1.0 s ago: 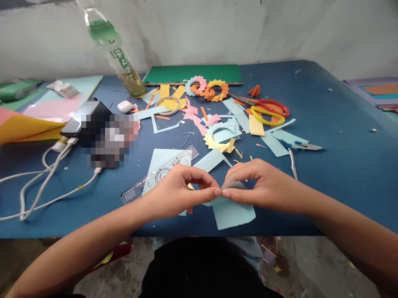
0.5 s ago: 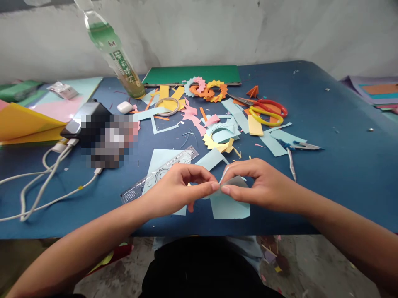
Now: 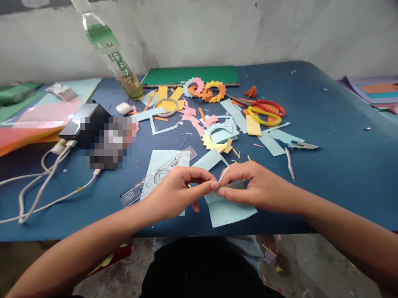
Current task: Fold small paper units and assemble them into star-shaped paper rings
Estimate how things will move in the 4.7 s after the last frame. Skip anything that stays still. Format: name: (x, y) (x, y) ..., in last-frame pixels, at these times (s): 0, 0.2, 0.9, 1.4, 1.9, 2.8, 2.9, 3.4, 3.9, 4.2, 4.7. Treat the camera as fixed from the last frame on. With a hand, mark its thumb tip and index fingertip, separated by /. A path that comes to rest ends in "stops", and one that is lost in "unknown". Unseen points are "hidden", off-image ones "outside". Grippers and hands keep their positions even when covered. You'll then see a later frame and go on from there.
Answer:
light blue folding paper: (230, 207) (231, 207) (233, 203) (239, 207) (241, 214) (219, 165) (219, 172) (227, 203) (224, 205) (226, 210) (218, 209)
left hand: (220, 186)/(218, 193) (220, 190)/(217, 193) (219, 186)/(212, 192) (220, 187)/(216, 196) (208, 170)/(206, 176) (205, 170)/(202, 160) (203, 184)/(205, 169) (217, 207)/(214, 209) (215, 192)/(211, 181) (222, 200)/(208, 192) (207, 194)/(211, 192)
right hand: (219, 192)/(220, 198) (219, 192)/(222, 199) (219, 188)/(222, 192) (218, 192)/(221, 202) (219, 205)/(223, 212) (221, 173)/(217, 156) (225, 170)/(219, 157) (229, 185)/(236, 191) (234, 192)/(229, 191) (239, 200)/(230, 196) (230, 199)/(221, 196)

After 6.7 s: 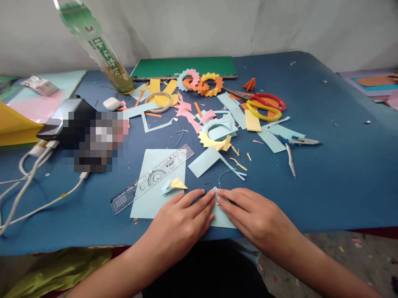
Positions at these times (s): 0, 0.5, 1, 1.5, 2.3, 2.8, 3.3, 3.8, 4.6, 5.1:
light blue folding paper: (218, 212) (219, 212) (219, 213) (219, 212) (218, 211) (218, 209) (213, 202) (212, 200) (212, 198) (216, 201)
left hand: (213, 214)/(218, 201) (215, 217)/(219, 201) (215, 221)/(219, 202) (214, 219)/(219, 200) (213, 238)/(215, 207) (213, 226)/(220, 211) (208, 208)/(211, 208) (208, 206)/(211, 209) (205, 222)/(214, 214) (205, 239)/(210, 218)
right hand: (228, 210)/(216, 201) (227, 208)/(216, 201) (225, 206)/(214, 203) (224, 209)/(215, 201) (234, 229)/(223, 211) (228, 228)/(219, 203) (223, 202)/(225, 206) (221, 197)/(227, 205) (220, 191)/(227, 199) (233, 222)/(223, 212)

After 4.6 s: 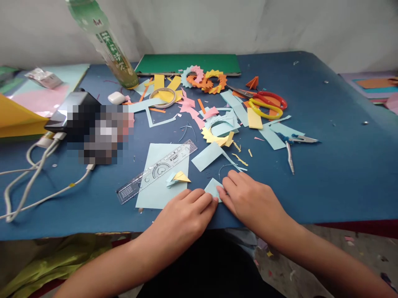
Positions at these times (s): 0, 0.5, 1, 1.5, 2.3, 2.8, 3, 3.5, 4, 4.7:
left hand: (206, 211)/(215, 205) (207, 226)/(212, 208) (211, 204)/(213, 201) (212, 206)/(208, 209) (208, 195)/(208, 200) (204, 198)/(206, 200) (202, 197)/(206, 198) (204, 202)/(210, 202) (209, 205)/(206, 205) (212, 198)/(204, 192)
right hand: (222, 184)/(228, 192) (233, 212)/(224, 204) (221, 206)/(223, 200) (223, 203)/(226, 201) (220, 194)/(222, 199) (220, 196)/(227, 193) (228, 193)/(230, 195) (230, 201)/(225, 203) (224, 202)/(227, 203) (220, 194)/(218, 185)

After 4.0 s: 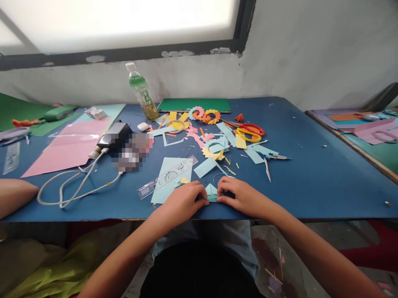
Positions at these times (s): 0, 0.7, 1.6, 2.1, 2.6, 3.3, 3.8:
light blue folding paper: (211, 194) (213, 191) (212, 189) (212, 198) (209, 201) (211, 203) (210, 198)
left hand: (206, 201)/(204, 201) (209, 197)/(203, 192) (203, 194)/(206, 194) (202, 196)/(207, 198) (200, 202)/(204, 206) (201, 199)/(206, 194) (200, 192)/(202, 192)
right hand: (218, 198)/(219, 199) (214, 194)/(214, 187) (223, 196)/(218, 197) (221, 199)/(216, 203) (222, 199)/(215, 203) (222, 197)/(216, 198) (217, 192)/(218, 193)

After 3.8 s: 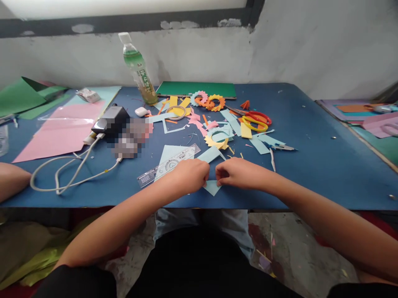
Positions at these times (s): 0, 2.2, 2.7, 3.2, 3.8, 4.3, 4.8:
light blue folding paper: (212, 187) (219, 178) (220, 178) (212, 179) (212, 183) (217, 192) (221, 219)
left hand: (202, 181)/(204, 181) (209, 189)/(219, 177) (216, 194)/(219, 177) (217, 200)/(218, 180) (205, 178)/(209, 177) (215, 190)/(218, 192) (226, 224)/(227, 210)

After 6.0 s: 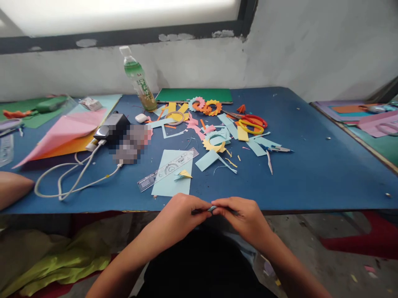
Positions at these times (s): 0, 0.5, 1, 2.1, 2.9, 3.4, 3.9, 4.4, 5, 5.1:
light blue folding paper: (212, 209) (210, 218) (207, 199) (218, 193) (220, 185) (215, 192) (216, 194) (216, 199) (217, 192) (219, 194)
yellow and blue folded paper units: (183, 175) (183, 175) (180, 179) (183, 174) (186, 182) (202, 188) (207, 195) (209, 200) (218, 205) (222, 205)
left hand: (210, 214)/(214, 217) (206, 224)/(215, 223) (187, 182)/(186, 183) (181, 179)/(178, 174) (196, 198)/(189, 187) (206, 190)/(208, 187) (212, 198)/(214, 191) (214, 201)/(219, 199) (212, 212)/(225, 193) (211, 212)/(224, 195)
right hand: (217, 208)/(210, 205) (216, 220)/(209, 219) (211, 201)/(208, 200) (220, 194)/(222, 194) (223, 186)/(219, 180) (221, 195)/(219, 190) (226, 195)/(222, 196) (224, 199)/(218, 202) (215, 210)/(217, 190) (216, 206)/(216, 189)

